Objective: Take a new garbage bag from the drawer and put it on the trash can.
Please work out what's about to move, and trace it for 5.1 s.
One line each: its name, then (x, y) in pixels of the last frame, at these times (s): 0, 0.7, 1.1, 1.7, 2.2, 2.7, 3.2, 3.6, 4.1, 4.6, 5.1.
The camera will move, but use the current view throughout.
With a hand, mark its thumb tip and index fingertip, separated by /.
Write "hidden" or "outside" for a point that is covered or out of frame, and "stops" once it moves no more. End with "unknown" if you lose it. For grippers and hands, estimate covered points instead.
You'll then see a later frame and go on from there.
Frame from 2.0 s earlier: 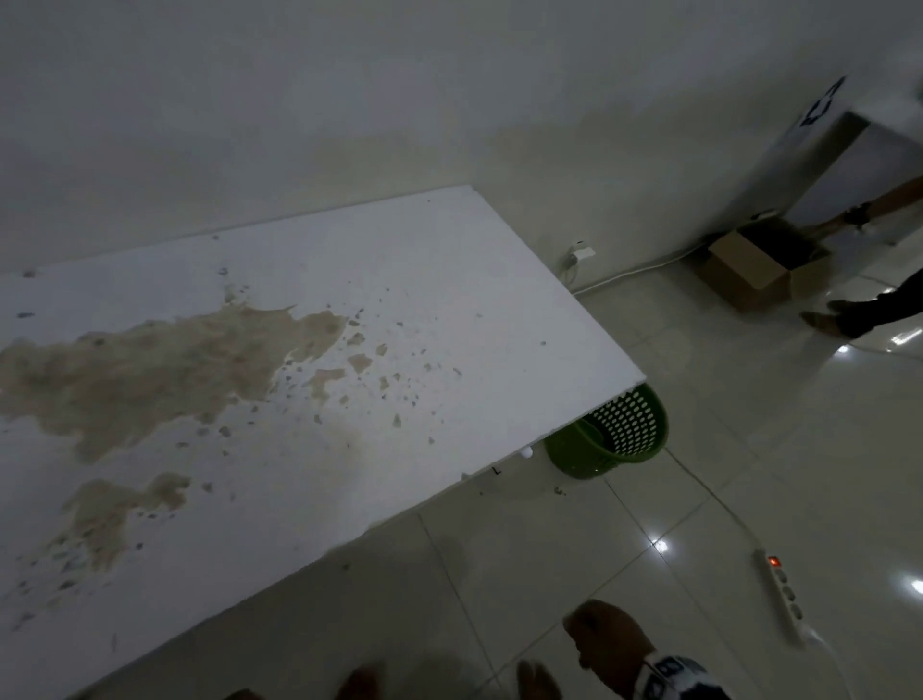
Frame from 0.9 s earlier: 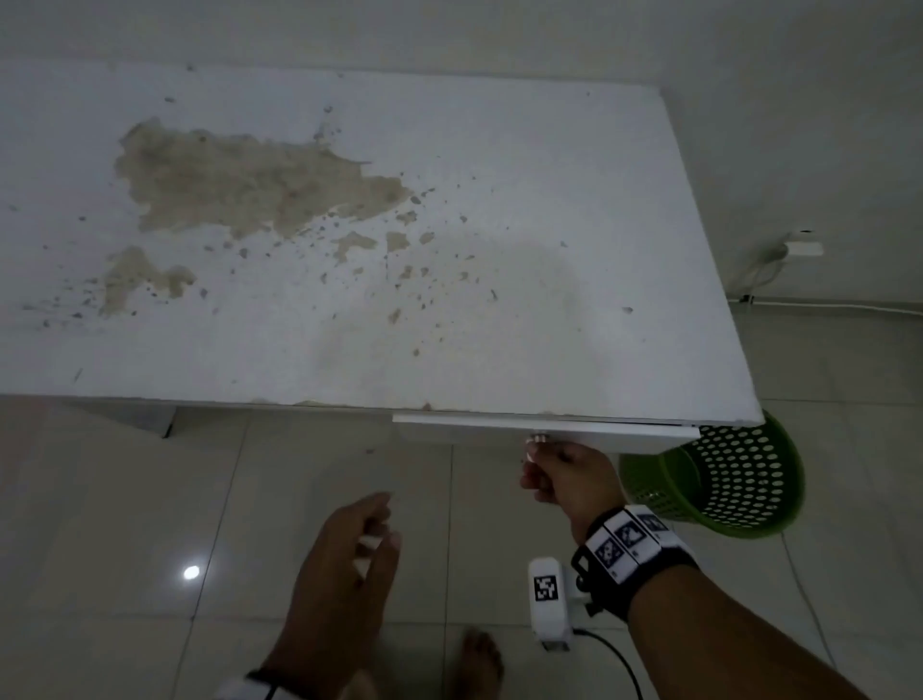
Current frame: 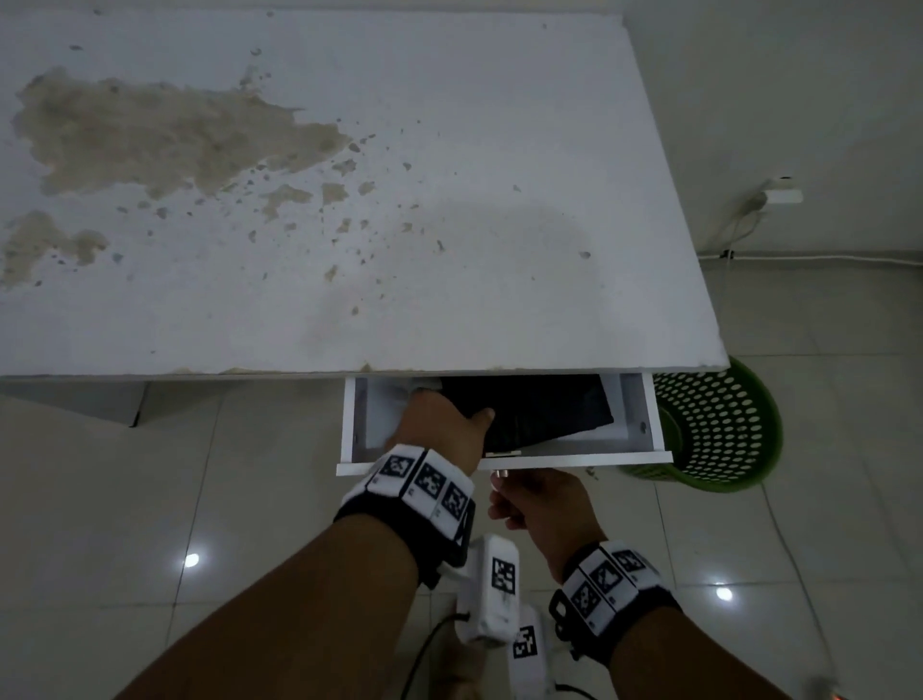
white desk drawer: (508, 459) (510, 412) (494, 378) (557, 423) stops
new black garbage bag: (519, 408) (311, 453) (320, 427) (396, 495) (424, 429) (503, 555) outside outside outside outside outside
left hand: (498, 403)/(453, 416) (310, 522)/(301, 518) (314, 503)/(318, 489) (348, 539)/(364, 512) (343, 525)/(313, 473) (433, 539)/(473, 526) outside/(841, 466) outside outside outside outside
right hand: (499, 481)/(495, 490) (499, 438)/(498, 450) (499, 382)/(495, 395) (488, 438)/(452, 435) (482, 481)/(491, 466) (653, 604)/(743, 434) outside outside outside outside outside

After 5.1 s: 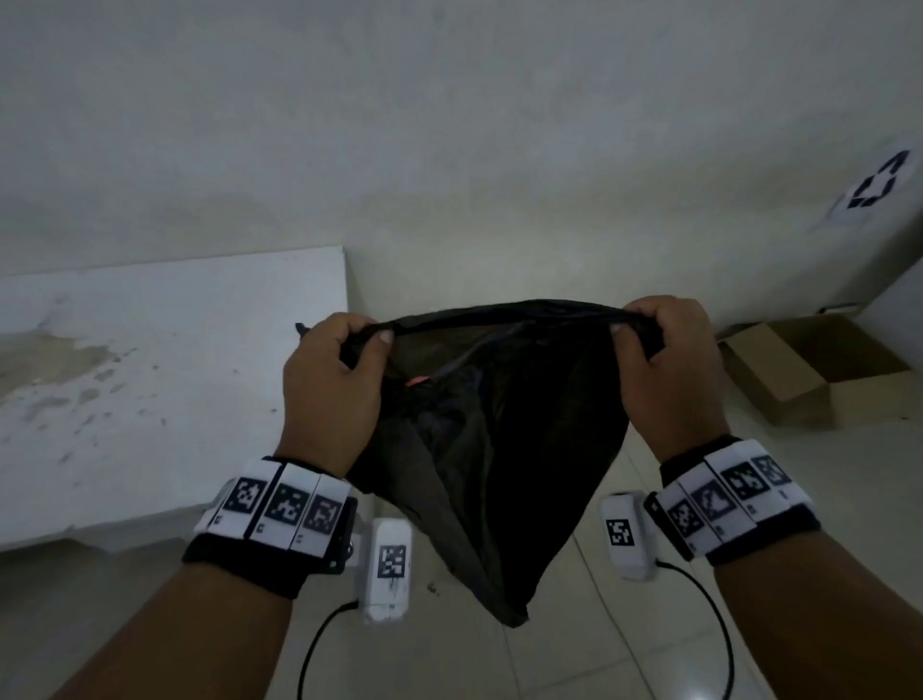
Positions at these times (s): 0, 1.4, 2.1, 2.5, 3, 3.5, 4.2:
new black garbage bag: (490, 440) (505, 508) (487, 523) (475, 488) (477, 495) (481, 508) (485, 506)
left hand: (381, 332)/(381, 335) (439, 514)/(452, 494) (434, 498)/(446, 485) (429, 462)/(433, 451) (429, 449)/(425, 466) (429, 491)/(437, 497) (429, 522)/(429, 523)
right hand: (624, 325)/(629, 321) (568, 489)/(566, 478) (539, 479)/(529, 482) (537, 453)/(525, 459) (511, 448)/(524, 446) (527, 486)/(533, 494) (544, 511)/(544, 508)

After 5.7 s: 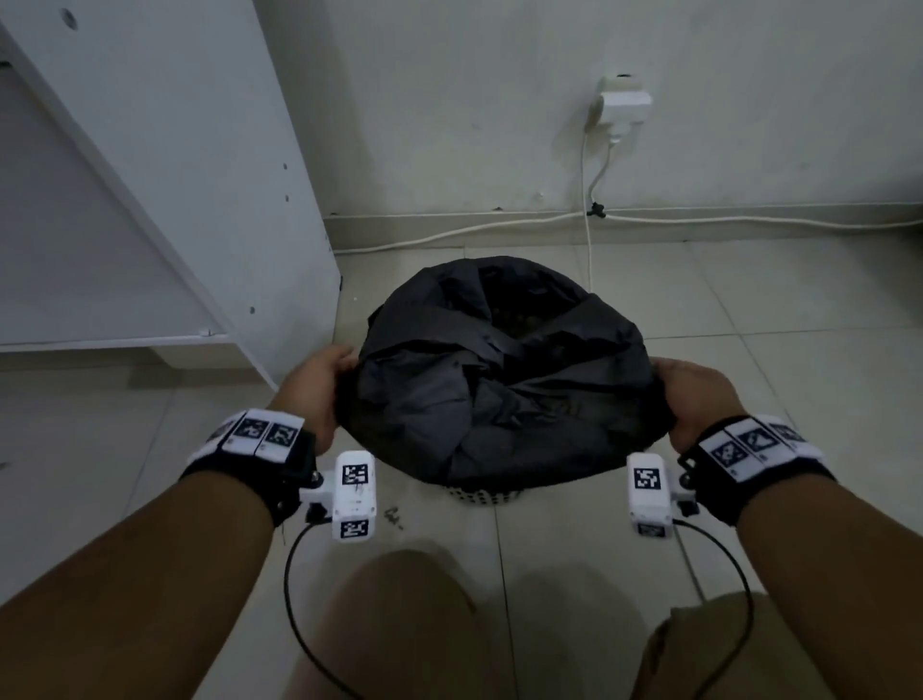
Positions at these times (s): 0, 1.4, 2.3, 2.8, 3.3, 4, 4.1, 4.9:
new black garbage bag: (500, 371) (494, 375) (497, 349) (489, 348) (477, 351) stops
left hand: (359, 350)/(379, 370) (406, 434)/(420, 428) (442, 440)/(453, 431) (472, 462)/(485, 445) (481, 480)/(497, 455) (464, 452)/(461, 457) (464, 449)/(463, 449) (447, 453)/(445, 444)
right hand: (646, 372)/(636, 354) (590, 450)/(574, 432) (519, 453)/(524, 466) (509, 457)/(526, 475) (478, 468)/(470, 460) (501, 466)/(494, 464) (501, 461)/(490, 452) (518, 444)/(512, 453)

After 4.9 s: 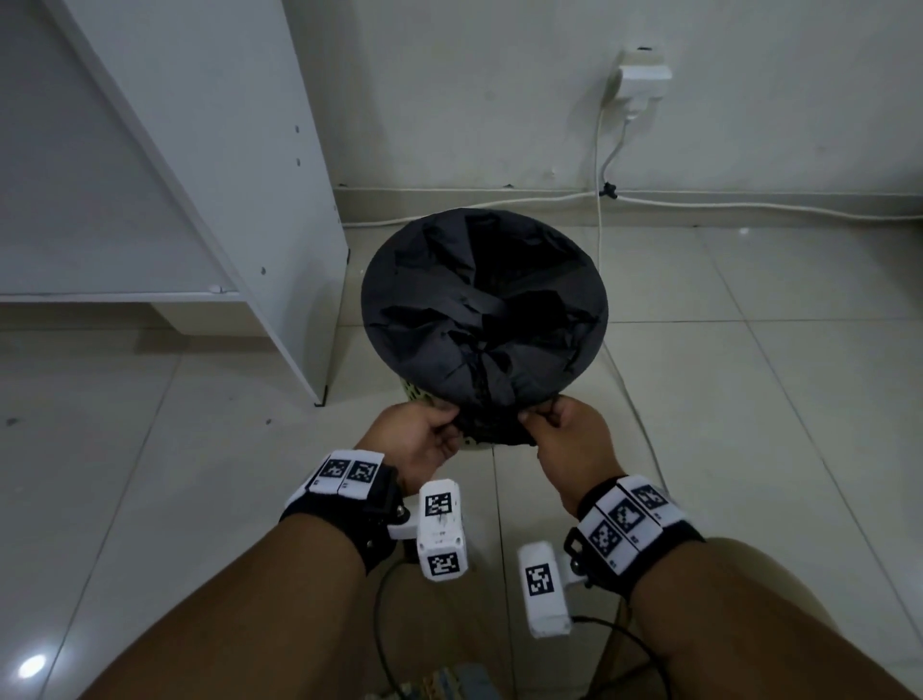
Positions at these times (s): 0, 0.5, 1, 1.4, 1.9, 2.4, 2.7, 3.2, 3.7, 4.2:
left hand: (453, 418)/(452, 409) (441, 391)/(442, 392) (452, 417)/(461, 410) (458, 429)/(485, 427) (454, 412)/(462, 407) (470, 419)/(469, 426) (453, 412)/(458, 413) (455, 419)/(472, 423) (464, 414)/(467, 419) (467, 417)/(475, 417)
right hand: (524, 412)/(518, 420) (528, 401)/(531, 402) (492, 413)/(475, 411) (470, 413)/(457, 421) (489, 421)/(496, 441) (516, 425)/(511, 419) (514, 426)/(485, 425) (468, 420)/(455, 421) (473, 415)/(463, 421) (481, 415)/(479, 419)

